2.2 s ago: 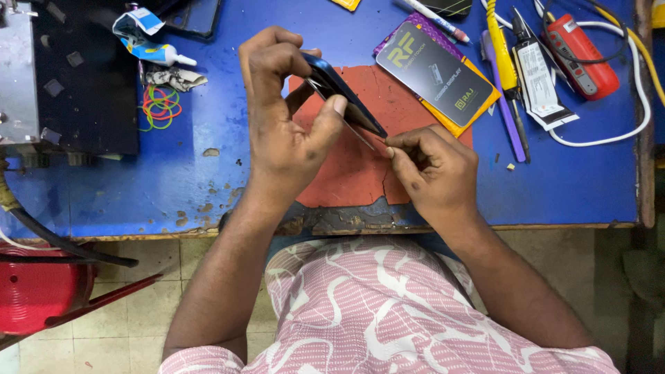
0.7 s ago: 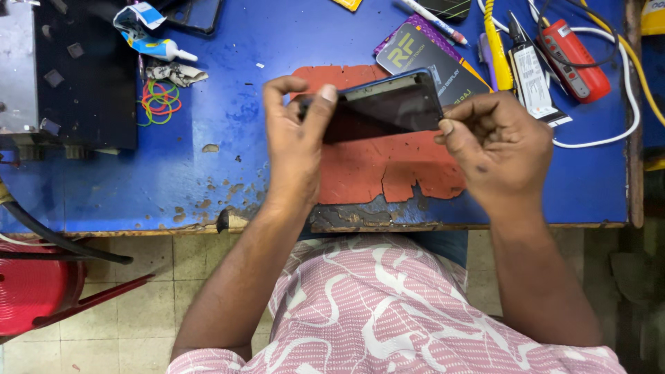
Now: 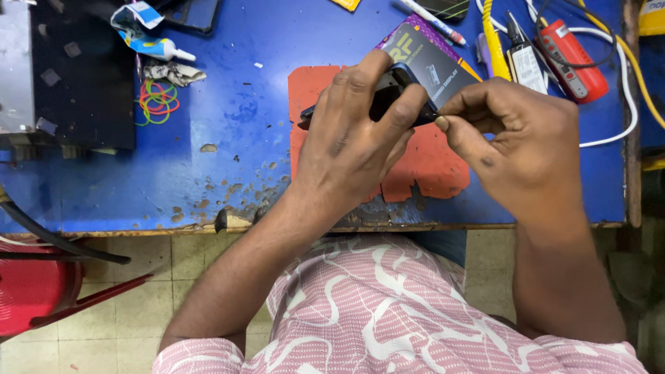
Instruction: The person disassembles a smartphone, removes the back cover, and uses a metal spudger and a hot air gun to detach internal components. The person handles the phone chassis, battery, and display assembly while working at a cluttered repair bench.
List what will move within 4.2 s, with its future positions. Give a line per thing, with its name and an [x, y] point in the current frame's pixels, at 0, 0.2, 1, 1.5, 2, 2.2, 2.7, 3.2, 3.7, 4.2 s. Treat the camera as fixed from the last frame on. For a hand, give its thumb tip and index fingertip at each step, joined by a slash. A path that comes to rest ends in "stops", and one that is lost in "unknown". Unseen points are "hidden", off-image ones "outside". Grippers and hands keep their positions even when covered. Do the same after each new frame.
blue smartphone chassis: [379, 91] [380, 94] [376, 103] [373, 105] [367, 100] [366, 98] [349, 99] [347, 92] [383, 100] [412, 105]
yellow-backed display panel: [379, 108] [379, 110] hidden hidden hidden hidden [343, 118] [331, 126] [369, 116] [400, 109]
small thin pry blade: [437, 115] [434, 124] [415, 141] [404, 137] [385, 133] [382, 131] [365, 136] [360, 147] [424, 86] [463, 112]
left hand: [402, 125]/[417, 90] [399, 128]/[412, 94] [410, 122]/[389, 111] [387, 111]/[374, 102] [370, 109]/[360, 98] [363, 107]/[356, 97] [340, 105]/[339, 89] [330, 121]/[336, 84] [368, 133]/[377, 100] [395, 152]/[410, 58]
right hand: [449, 119]/[452, 106] [450, 126]/[448, 116] [427, 149]/[428, 138] [408, 144]/[416, 143] [389, 152]/[390, 142] [376, 145]/[375, 136] [374, 147]/[371, 139] [364, 157]/[364, 148] [475, 113]/[465, 106] [486, 111]/[474, 107]

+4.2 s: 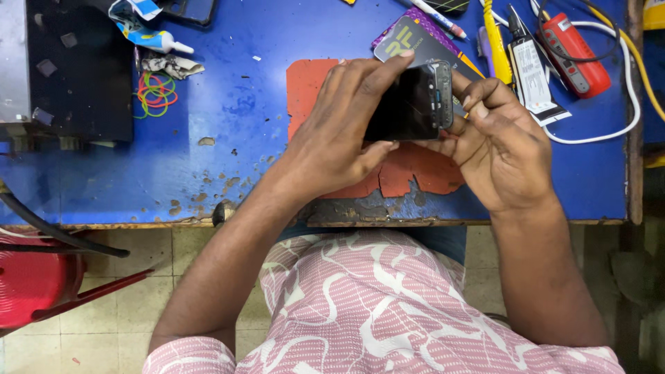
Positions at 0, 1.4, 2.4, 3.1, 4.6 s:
blue smartphone chassis: [407, 100] [380, 149] stops
yellow-backed display panel: [395, 104] [321, 128] [323, 148] [321, 149] [334, 153]
metal tweezers: [550, 59] [550, 59] [550, 59] [550, 59] [471, 129]
small thin pry blade: [459, 108] [428, 156] [472, 149] [474, 155] [474, 155]
left hand: [389, 148]/[405, 51] [340, 181]/[307, 91] [344, 177]/[320, 94] [344, 178]/[319, 94] [331, 188]/[324, 94]
right hand: [483, 107]/[470, 103] [436, 155]/[436, 149] [478, 150]/[484, 146] [523, 124]/[524, 120] [431, 146]/[445, 130]

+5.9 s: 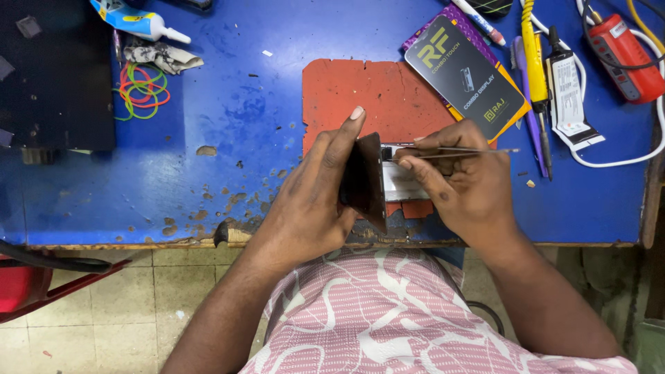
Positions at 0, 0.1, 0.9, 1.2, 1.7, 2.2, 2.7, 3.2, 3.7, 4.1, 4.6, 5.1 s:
yellow-backed display panel: [366, 182] [367, 182] [366, 179] [369, 179] [365, 177] [365, 177] [363, 177] [356, 175] [341, 180] [362, 175] [362, 174] [366, 179]
metal tweezers: [455, 152] [452, 156] [410, 220] [405, 224] [430, 223] [455, 174] [417, 218] [516, 163] [588, 205] [563, 187] [438, 113] [418, 169]
left hand: [345, 205]/[354, 110] [344, 206]/[354, 110] [351, 205]/[354, 108] [357, 207]/[354, 109] [357, 208]/[354, 109] [354, 207]/[355, 108] [350, 209]/[354, 109] [349, 206]/[356, 110] [365, 199]/[354, 110] [365, 208]/[363, 115] [359, 213]/[360, 115] [360, 211]/[358, 115]
right hand: [413, 159]/[426, 148] [411, 162]/[423, 153] [395, 195]/[398, 188] [391, 193]/[405, 200] [402, 188]/[408, 195] [411, 168]/[433, 159] [399, 196]/[403, 189] [470, 156]/[498, 148] [556, 199]/[566, 189] [548, 192]/[559, 178] [432, 118]/[426, 100] [410, 178]/[396, 151]

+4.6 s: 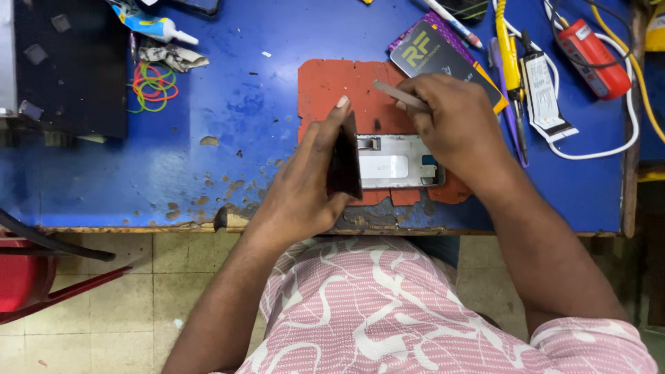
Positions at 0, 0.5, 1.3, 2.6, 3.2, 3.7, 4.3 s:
yellow-backed display panel: [346, 156] [351, 161] [236, 84] [251, 69] stops
metal tweezers: [410, 100] [398, 152] [533, 133] [450, 178] [399, 175] [416, 179] [410, 182]
left hand: [346, 196]/[340, 99] [347, 194]/[338, 98] [281, 131]/[274, 94] [365, 206]/[354, 160] [367, 201]/[359, 163] stops
right hand: [407, 107]/[400, 90] [391, 163]/[377, 138] [492, 137]/[497, 137] [408, 165]/[419, 151] [373, 166]/[373, 157] [386, 163]/[389, 155] [388, 168]/[391, 160]

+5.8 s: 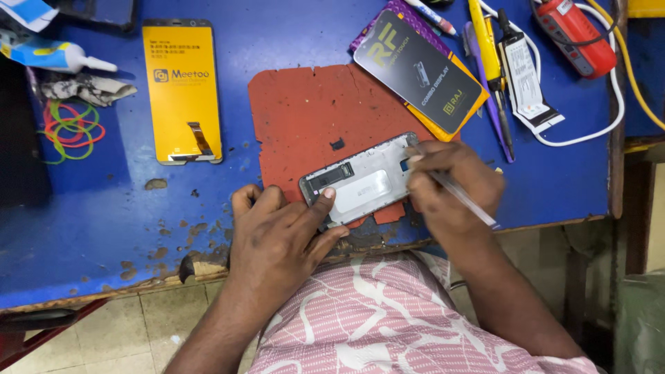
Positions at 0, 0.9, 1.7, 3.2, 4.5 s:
metal tweezers: [453, 187] [466, 217] [448, 220] [439, 206] [452, 179]
right hand: [423, 168]/[428, 162] [442, 185]/[447, 180] [429, 203]/[436, 197] [416, 184]/[424, 177] [418, 156]/[430, 159]

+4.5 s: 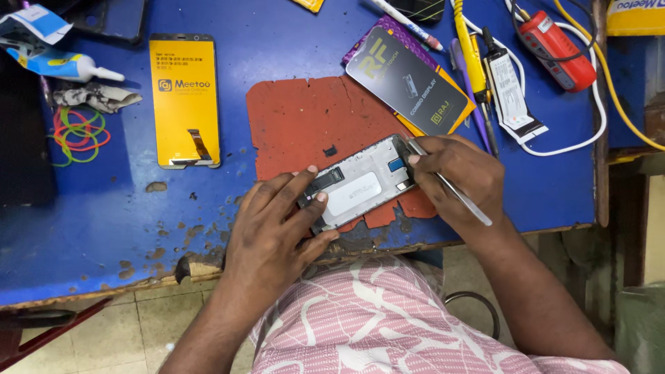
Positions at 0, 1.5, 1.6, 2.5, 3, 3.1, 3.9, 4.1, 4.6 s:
blue smartphone chassis: [355, 184] [355, 184] [355, 184] [348, 185] [354, 187] [355, 186] [363, 183] [364, 184] [374, 195]
metal tweezers: [447, 182] [606, 211] [624, 187] [557, 193] [533, 145] stops
small thin pry blade: [461, 173] [461, 173] [461, 173] [461, 173] [462, 171] [460, 175] [443, 230] [456, 215] [368, 136]
left hand: [335, 239]/[321, 199] [327, 240]/[317, 199] [325, 241]/[315, 201] [321, 247]/[294, 187] [336, 257]/[298, 200] [345, 260]/[305, 202] [365, 261]/[327, 208] [369, 265]/[339, 213] [367, 271]/[361, 202]
right hand: [413, 160]/[424, 163] [549, 194]/[544, 192] [569, 188]/[569, 196] [589, 167]/[585, 163] [462, 200]/[467, 184] [453, 207]/[460, 183] [446, 240]/[454, 231] [460, 222]/[464, 222] [375, 141]/[375, 129]

